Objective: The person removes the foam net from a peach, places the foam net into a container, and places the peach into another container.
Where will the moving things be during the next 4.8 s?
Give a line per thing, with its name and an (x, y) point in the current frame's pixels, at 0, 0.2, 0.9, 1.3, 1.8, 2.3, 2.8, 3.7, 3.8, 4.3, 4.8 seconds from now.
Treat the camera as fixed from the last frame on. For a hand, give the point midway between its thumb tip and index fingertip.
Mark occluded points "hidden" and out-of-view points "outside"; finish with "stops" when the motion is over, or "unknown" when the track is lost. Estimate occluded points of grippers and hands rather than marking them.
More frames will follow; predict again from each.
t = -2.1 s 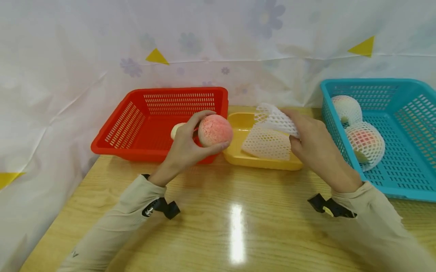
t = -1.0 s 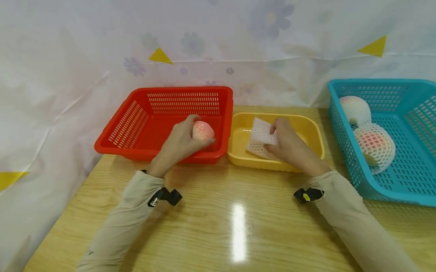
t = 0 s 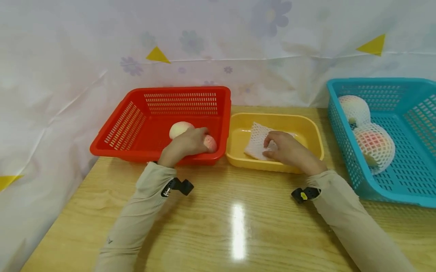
white foam net: (262, 141) (262, 140) (262, 140) (262, 143) (264, 139) (264, 140) (266, 143) (281, 145) stops
left hand: (213, 142) (213, 142) (215, 143) (215, 143) (215, 143) (215, 142) (215, 142) (215, 137) (217, 134) (245, 123) (322, 144)
right hand: (266, 150) (267, 150) (267, 150) (268, 151) (270, 147) (266, 144) (268, 148) (280, 135) (287, 135) (334, 131) (392, 136)

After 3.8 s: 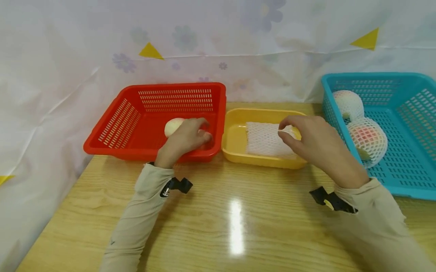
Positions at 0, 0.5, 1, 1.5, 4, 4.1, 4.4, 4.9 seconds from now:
left hand: (212, 130) (240, 119) (315, 140) (354, 159) (358, 168) stops
right hand: (281, 131) (328, 126) (384, 130) (376, 124) unknown

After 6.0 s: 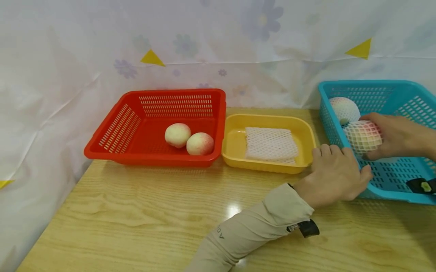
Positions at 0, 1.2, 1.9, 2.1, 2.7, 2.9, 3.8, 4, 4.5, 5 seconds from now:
yellow peach with red blush: (364, 137) (361, 136) (298, 180) (285, 194) (274, 204) (277, 203) (280, 200) (280, 199) (279, 198) (276, 197)
white foam net: (362, 138) (356, 135) (294, 181) (282, 195) (270, 205) (273, 204) (280, 202) (282, 201) (283, 200) (285, 200)
left hand: (356, 166) (313, 139) (266, 170) (257, 186) (248, 208) (251, 208) (263, 192) (265, 196) (276, 197) (275, 198)
right hand: (365, 137) (359, 137) (296, 181) (284, 193) (271, 204) (276, 204) (295, 196) (294, 196) (295, 193) (300, 193)

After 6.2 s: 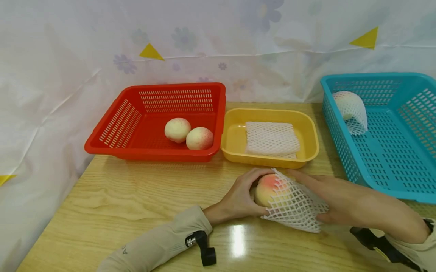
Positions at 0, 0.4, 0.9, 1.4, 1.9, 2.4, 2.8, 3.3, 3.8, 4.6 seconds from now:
yellow peach with red blush: (274, 193) (273, 192) (273, 191) (272, 191) (271, 190) (271, 191) (271, 191) (266, 191) (254, 175) (196, 124)
white foam net: (294, 202) (293, 203) (286, 198) (289, 195) (293, 196) (289, 195) (290, 195) (293, 193) (287, 177) (269, 121)
left hand: (276, 193) (275, 193) (275, 193) (276, 192) (277, 191) (279, 193) (279, 193) (275, 192) (263, 177) (202, 123)
right hand: (300, 198) (294, 204) (286, 193) (289, 193) (292, 193) (282, 191) (285, 194) (290, 190) (283, 174) (280, 122)

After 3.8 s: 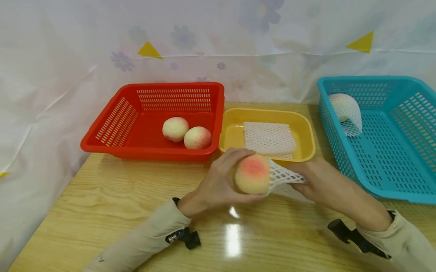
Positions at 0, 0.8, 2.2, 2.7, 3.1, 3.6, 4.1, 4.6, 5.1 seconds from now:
yellow peach with red blush: (252, 175) (195, 124) (149, 131) (150, 134) (152, 136) (159, 141) stops
white foam net: (284, 177) (266, 121) (262, 118) (261, 124) (259, 132) (260, 136) stops
left hand: (261, 177) (201, 122) (154, 125) (155, 129) (157, 133) (159, 135) (161, 133) (162, 132) unknown
right hand: (280, 174) (278, 122) (274, 119) (271, 122) (260, 130) (261, 133) (261, 140) stops

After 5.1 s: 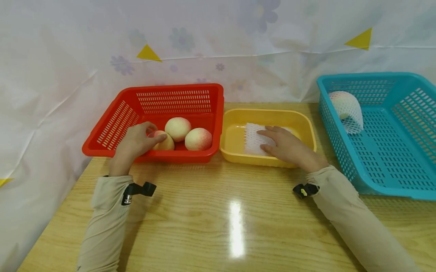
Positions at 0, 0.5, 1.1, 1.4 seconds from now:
right hand: (261, 139) (266, 132) (275, 127) (288, 122)

